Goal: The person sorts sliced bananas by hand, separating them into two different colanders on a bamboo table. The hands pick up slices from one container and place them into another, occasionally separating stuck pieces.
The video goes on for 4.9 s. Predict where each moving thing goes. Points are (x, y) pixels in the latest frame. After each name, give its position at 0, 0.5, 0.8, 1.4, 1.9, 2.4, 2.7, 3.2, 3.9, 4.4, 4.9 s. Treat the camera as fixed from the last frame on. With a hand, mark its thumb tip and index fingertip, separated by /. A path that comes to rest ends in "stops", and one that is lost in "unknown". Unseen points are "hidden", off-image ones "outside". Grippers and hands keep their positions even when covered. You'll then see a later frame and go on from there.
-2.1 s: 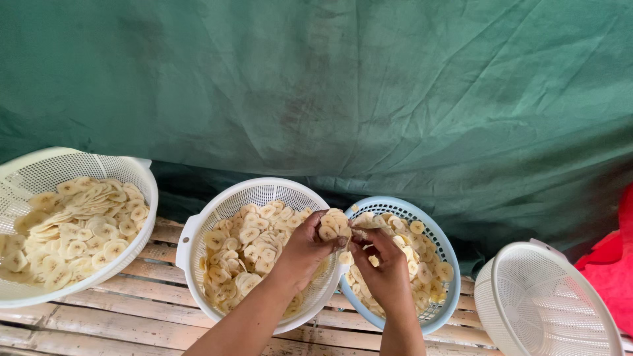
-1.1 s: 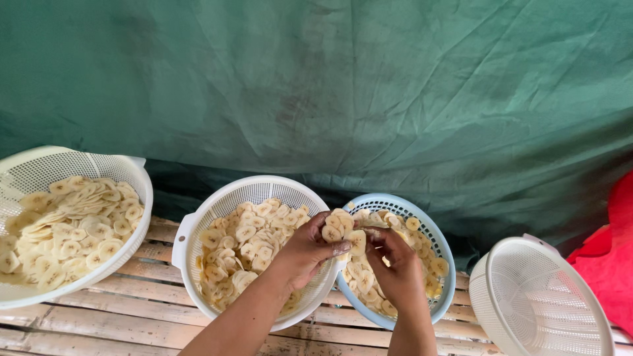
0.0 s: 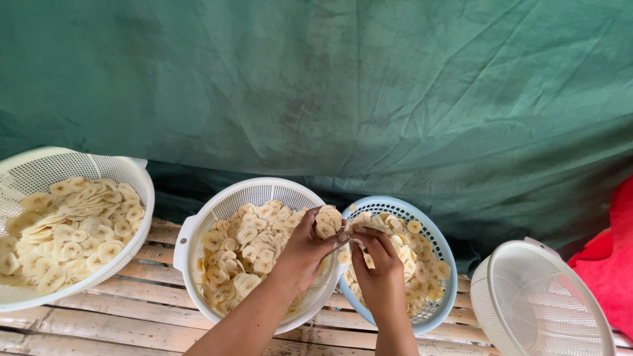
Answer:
clump of banana slices: (328, 222) (334, 226) (329, 220) (339, 221) (346, 227) (352, 238) (351, 236) (349, 234) (346, 236) (349, 233) (347, 231)
left hand: (343, 238)/(335, 213) (348, 244)/(341, 210) (344, 240)/(337, 206) (320, 218)/(340, 210) (330, 232)/(350, 217) (343, 253)/(358, 226) (345, 252)/(353, 226) (353, 253)/(357, 226) (332, 235)/(344, 228) (337, 235)/(350, 226) (337, 236)/(345, 225)
right hand: (354, 248)/(353, 234) (360, 248)/(366, 235) (398, 234)/(398, 230) (387, 238)/(394, 223) (363, 242)/(362, 229) (360, 248)/(362, 231) (360, 249)/(365, 241) (354, 249)/(362, 237) (348, 253)/(353, 232) (358, 251)/(365, 232) (389, 245)/(390, 230)

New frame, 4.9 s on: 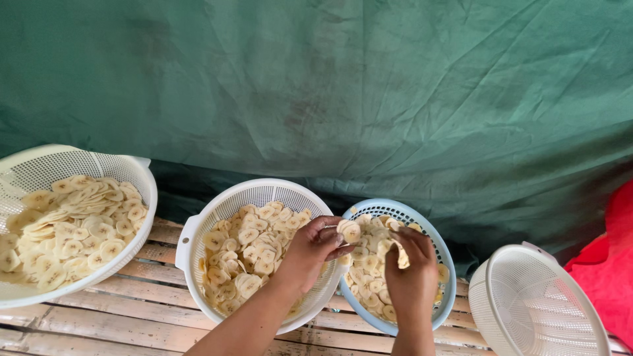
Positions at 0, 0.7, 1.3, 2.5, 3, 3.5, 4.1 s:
left hand: (339, 236)/(347, 226) (338, 233)/(347, 228) (336, 228)/(345, 224) (334, 224)/(337, 220) (341, 223)/(351, 218) (278, 248)/(272, 222) (274, 257)/(278, 224)
right hand: (391, 246)/(392, 231) (375, 236)/(373, 228) (353, 235)/(362, 216) (357, 241)/(360, 229) (391, 232)/(390, 222) (428, 237)/(428, 235) (407, 236)/(407, 231)

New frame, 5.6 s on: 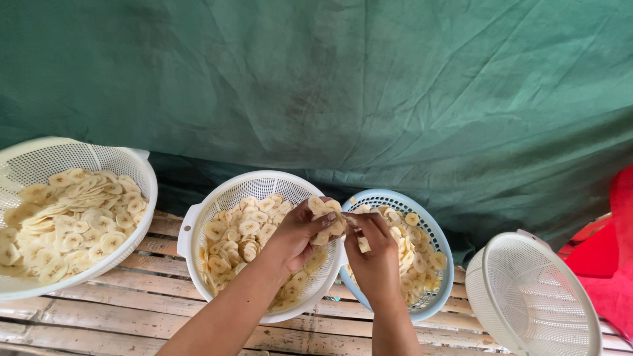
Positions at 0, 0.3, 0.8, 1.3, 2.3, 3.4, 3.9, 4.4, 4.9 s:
clump of banana slices: (326, 219) (327, 219) (325, 215) (333, 218) (344, 208) (341, 211) (343, 213) stops
left hand: (331, 217)/(332, 205) (333, 221)/(333, 205) (335, 222)/(331, 206) (341, 226)/(337, 206) (358, 217)/(353, 199) (350, 208)/(352, 205) (335, 217)/(353, 195) (334, 204)/(347, 193) (343, 208)/(351, 198)
right hand: (350, 234)/(348, 217) (352, 233)/(348, 218) (370, 225)/(368, 215) (354, 234)/(357, 217) (411, 219)/(411, 208) (393, 225)/(393, 220) (360, 234)/(360, 221) (366, 233)/(370, 220) (363, 219)/(363, 207)

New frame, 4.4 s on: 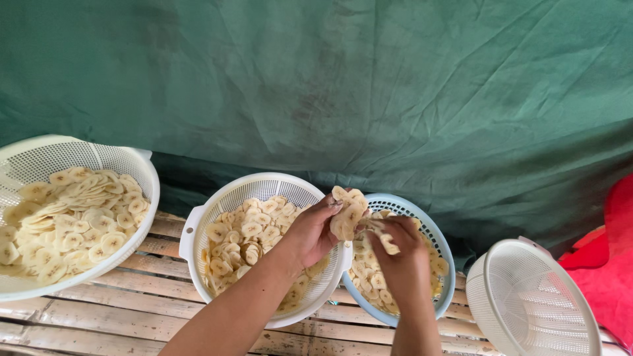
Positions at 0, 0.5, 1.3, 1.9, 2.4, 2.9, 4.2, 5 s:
clump of banana slices: (347, 213) (349, 213) (353, 220) (349, 213) (354, 227) (350, 225) (352, 231) (349, 224)
left hand: (337, 205)/(350, 194) (345, 209)/(354, 199) (351, 210)/(361, 210) (350, 213)/(357, 206) (356, 226)/(363, 215) (356, 220)/(360, 207) (353, 235)/(366, 215) (350, 212)/(355, 212)
right hand: (369, 234)/(374, 222) (366, 220)/(366, 208) (369, 221)/(373, 216) (410, 215)/(414, 209) (389, 212)/(389, 202) (366, 233)/(370, 220) (368, 232)/(376, 222) (397, 239)/(399, 232)

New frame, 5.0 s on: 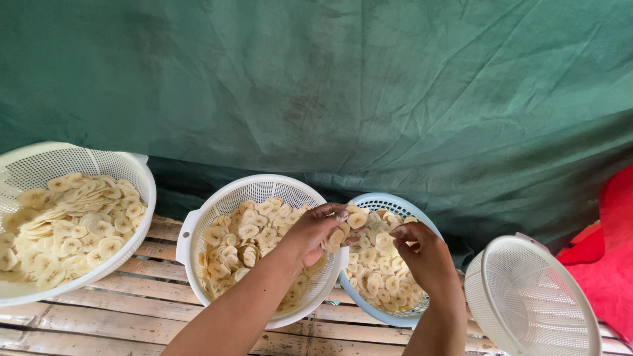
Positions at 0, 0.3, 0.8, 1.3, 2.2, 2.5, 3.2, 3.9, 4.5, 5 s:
left hand: (346, 213)/(352, 213) (349, 218)/(355, 216) (355, 223)/(358, 221) (338, 228)/(353, 201) (350, 235)/(360, 204) (356, 238)/(362, 205) (355, 229)/(355, 205) (355, 231)/(358, 212) (330, 195)/(355, 199) (337, 203)/(362, 203)
right hand: (394, 239)/(395, 232) (371, 230)/(375, 222) (390, 230)/(392, 220) (380, 236)/(382, 224) (405, 235)/(407, 233) (368, 237)/(375, 227) (389, 238)/(393, 231) (398, 240)/(400, 238) (398, 234)/(402, 231) (354, 242)/(363, 237)

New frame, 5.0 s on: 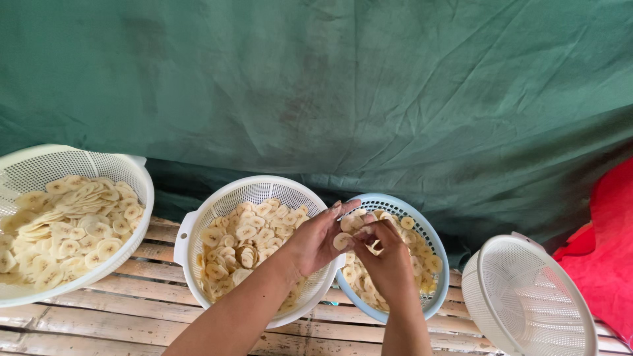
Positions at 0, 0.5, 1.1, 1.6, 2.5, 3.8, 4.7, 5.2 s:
clump of banana slices: (348, 230) (351, 224) (351, 222) (347, 217) (354, 220) (358, 214) hidden hidden
left hand: (335, 204)/(360, 204) (342, 216)/(359, 204) (349, 217)/(363, 210) (335, 208)/(355, 198) (350, 225)/(357, 207) (351, 229)/(357, 218) (363, 224)/(368, 208) (252, 271)/(239, 260)
right hand: (352, 243)/(360, 237) (366, 242)/(372, 224) (352, 234)/(361, 216) (384, 231)/(382, 219) (399, 224)/(401, 225) (410, 235)/(411, 224) (378, 231)/(377, 218) (401, 234)/(399, 232)

